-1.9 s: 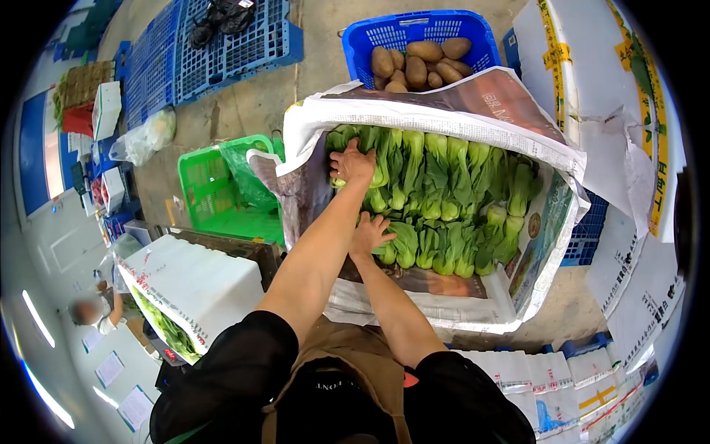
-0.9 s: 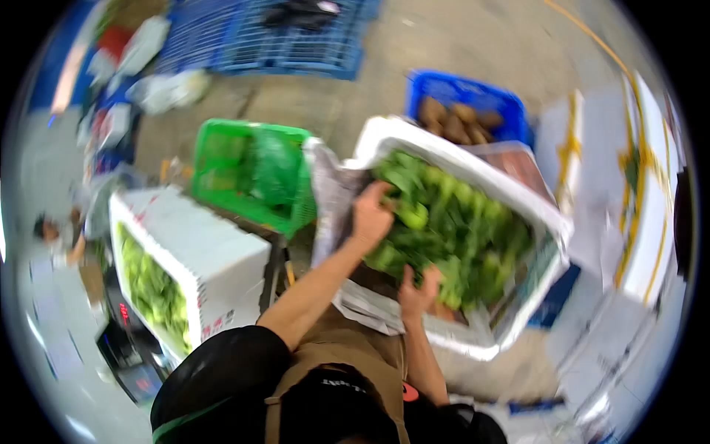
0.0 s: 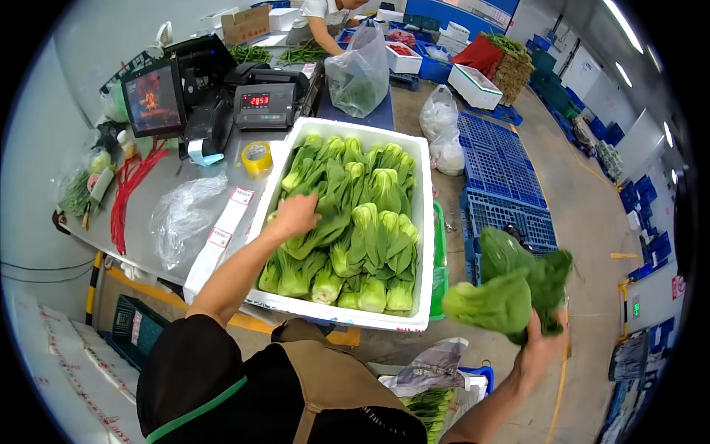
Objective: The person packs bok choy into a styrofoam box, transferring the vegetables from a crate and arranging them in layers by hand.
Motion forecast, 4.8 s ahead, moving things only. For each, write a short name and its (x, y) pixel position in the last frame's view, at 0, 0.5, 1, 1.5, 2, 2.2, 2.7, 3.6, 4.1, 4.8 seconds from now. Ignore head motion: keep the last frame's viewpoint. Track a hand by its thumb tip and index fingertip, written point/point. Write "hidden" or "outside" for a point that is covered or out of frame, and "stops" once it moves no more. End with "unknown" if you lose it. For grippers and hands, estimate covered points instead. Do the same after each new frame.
small bunch of bok choy: (319, 222) (304, 197) (304, 157) (343, 158) stops
leafy bunch of bok choy: (510, 289) (365, 158) (343, 174) (378, 173) (453, 183) (431, 203) (402, 206) (417, 171) (407, 168) (409, 176)
left hand: (318, 220)/(310, 205) (316, 222)/(310, 204) (305, 176)/(296, 169) (338, 183)/(336, 165) (408, 194)/(410, 191) (393, 197)/(387, 195) (373, 192)/(382, 190) (404, 171)/(410, 169) (380, 158)/(389, 152) (384, 174)/(394, 159)
right hand: (534, 311)/(544, 302) (384, 145)/(388, 141) (333, 139)/(355, 136) (358, 197)/(383, 177) (478, 177)/(494, 164) (428, 171)/(438, 170) (395, 201)/(411, 190) (418, 153)/(442, 151) (399, 163)/(410, 157) (430, 196)/(438, 185)

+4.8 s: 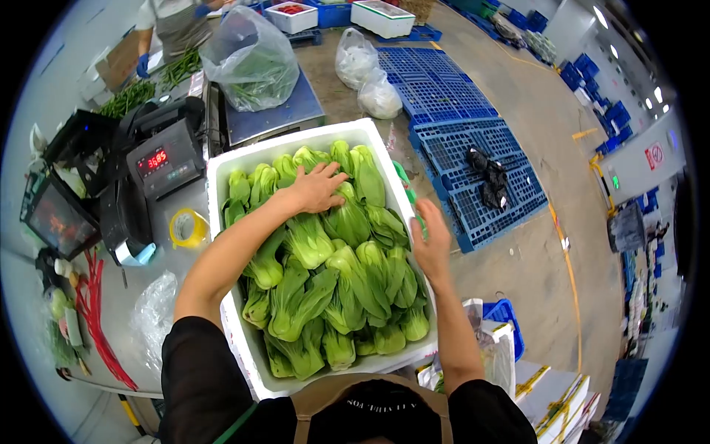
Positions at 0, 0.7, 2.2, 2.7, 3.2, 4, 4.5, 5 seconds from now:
head of bok choy: hidden (458, 406) (479, 357) (490, 345) (512, 319) (370, 224) (391, 221) (380, 221)
left hand: (343, 202)/(346, 173) (370, 230)/(379, 213) (386, 334)/(390, 317) (369, 219)/(368, 204) (393, 221)/(387, 215) (352, 234)/(366, 215) (307, 235)/(301, 215) (342, 246)/(341, 222)
right hand: (414, 220)/(419, 202) (464, 400)/(467, 398) (476, 357)/(476, 357) (499, 359)/(500, 355) (516, 333)/(520, 320) (383, 227)/(387, 218) (344, 232)/(344, 218) (365, 253)/(380, 228)

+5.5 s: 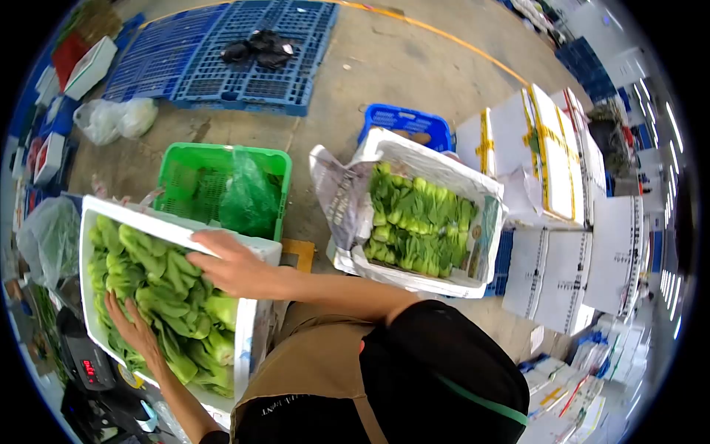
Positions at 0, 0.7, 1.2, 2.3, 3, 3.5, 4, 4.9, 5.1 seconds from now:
small bunch of bok choy: hidden (384, 175) (386, 175) (119, 417) (136, 408) (138, 369) (140, 357) (137, 368) (137, 368)
small bunch of bok choy: hidden (401, 199) (397, 206) (182, 373) (194, 390) (194, 386) (106, 340) (143, 379) (173, 347)
left hand: (124, 299)/(110, 290) (396, 182)/(380, 169) (395, 180)/(380, 172) (141, 438)/(105, 404) (128, 414)/(120, 403) (154, 364)/(134, 359) (163, 363)/(140, 353) (196, 402)/(184, 399) (192, 374)/(176, 370)
right hand: (210, 273)/(193, 256) (380, 203)/(398, 191) (387, 213)/(397, 203) (177, 349)/(143, 333) (202, 394)/(176, 372) (209, 393)/(182, 372) (116, 345)/(97, 310) (160, 383)/(155, 377) (194, 368)/(191, 357)

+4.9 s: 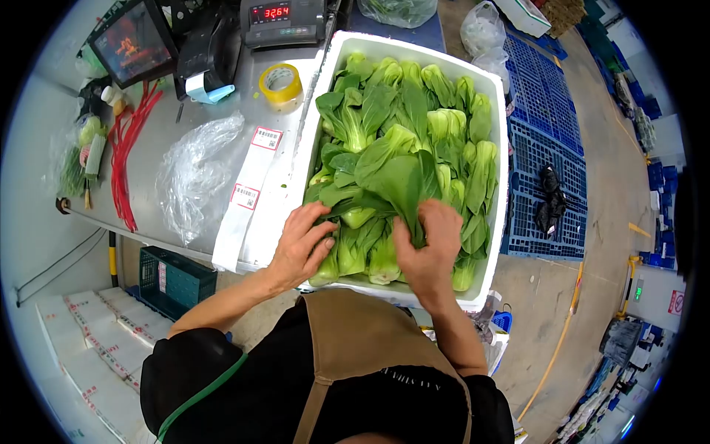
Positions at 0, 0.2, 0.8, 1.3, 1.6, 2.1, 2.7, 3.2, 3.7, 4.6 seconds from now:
small bunch of bok choy: (379, 159) (379, 159) (396, 151) (395, 155) hidden hidden hidden hidden hidden hidden
small bunch of bok choy: (405, 198) (394, 208) (420, 193) (406, 240) hidden hidden hidden hidden hidden hidden
large bunch of bok choy: hidden hidden hidden hidden hidden (442, 373) (442, 373) (439, 374) (441, 373) (492, 384)
left hand: (329, 243)/(332, 225) (365, 236)/(366, 210) (381, 170)/(383, 148) (398, 195)/(404, 158) (387, 181)/(401, 152) (481, 371)/(484, 366) (452, 375)/(457, 361) (451, 371)/(455, 358) (451, 374)/(455, 361) (500, 386)/(515, 368)
right hand: (399, 225)/(413, 224) (362, 231)/(375, 227) (421, 211)/(442, 186) (403, 261)/(410, 245) (393, 265)/(403, 256) (463, 371)/(472, 374) (444, 382)/(450, 395) (443, 382)/(452, 390) (443, 381)/(451, 386) (493, 397)/(500, 406)

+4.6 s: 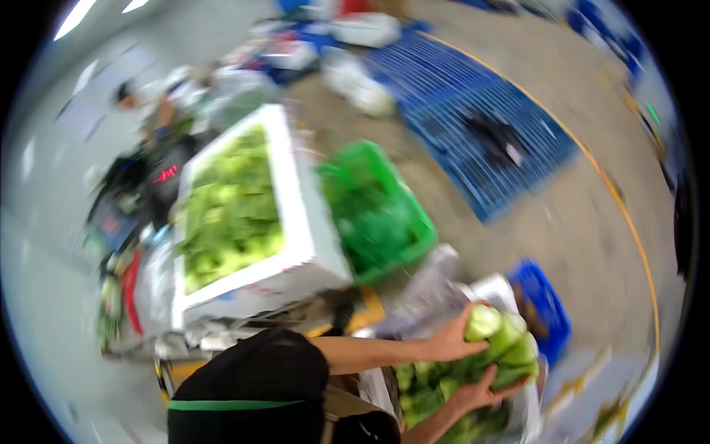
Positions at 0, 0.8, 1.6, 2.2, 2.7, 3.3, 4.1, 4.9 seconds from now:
large bunch of bok choy: (497, 350) (212, 160) (235, 167) (237, 163) (242, 159) stops
large bunch of bok choy: hidden hidden hidden hidden hidden hidden (461, 387) (449, 399)
left hand: (483, 343)/(486, 302) (189, 159)/(181, 163) (206, 165)/(203, 161) (204, 161)/(200, 156) (255, 122)/(260, 109) (552, 431)/(566, 420) (459, 383)/(453, 367) (445, 394)/(458, 376)
right hand: (495, 365)/(529, 372) (196, 156)/(199, 131) (216, 167)/(215, 155) (202, 155)/(204, 139) (325, 132)/(335, 122) (495, 400)/(502, 394) (472, 388)/(488, 389) (456, 397)/(464, 399)

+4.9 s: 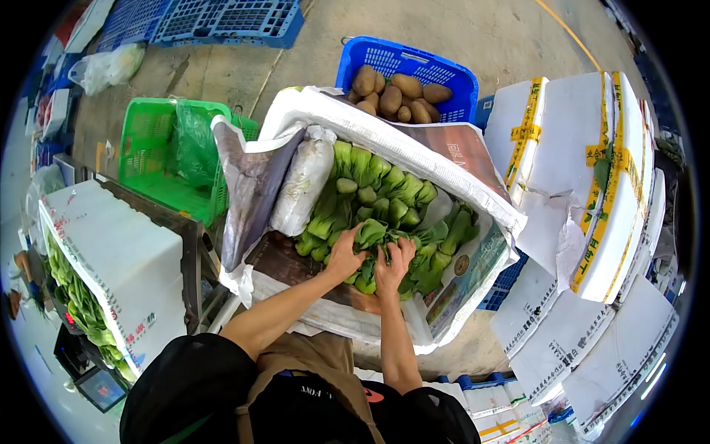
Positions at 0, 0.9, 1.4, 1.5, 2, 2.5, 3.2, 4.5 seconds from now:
large bunch of bok choy: (375, 253) hidden hidden (24, 316) (51, 259) (51, 257) hidden hidden
head of bok choy: (433, 272) hidden hidden hidden hidden hidden hidden (429, 256)

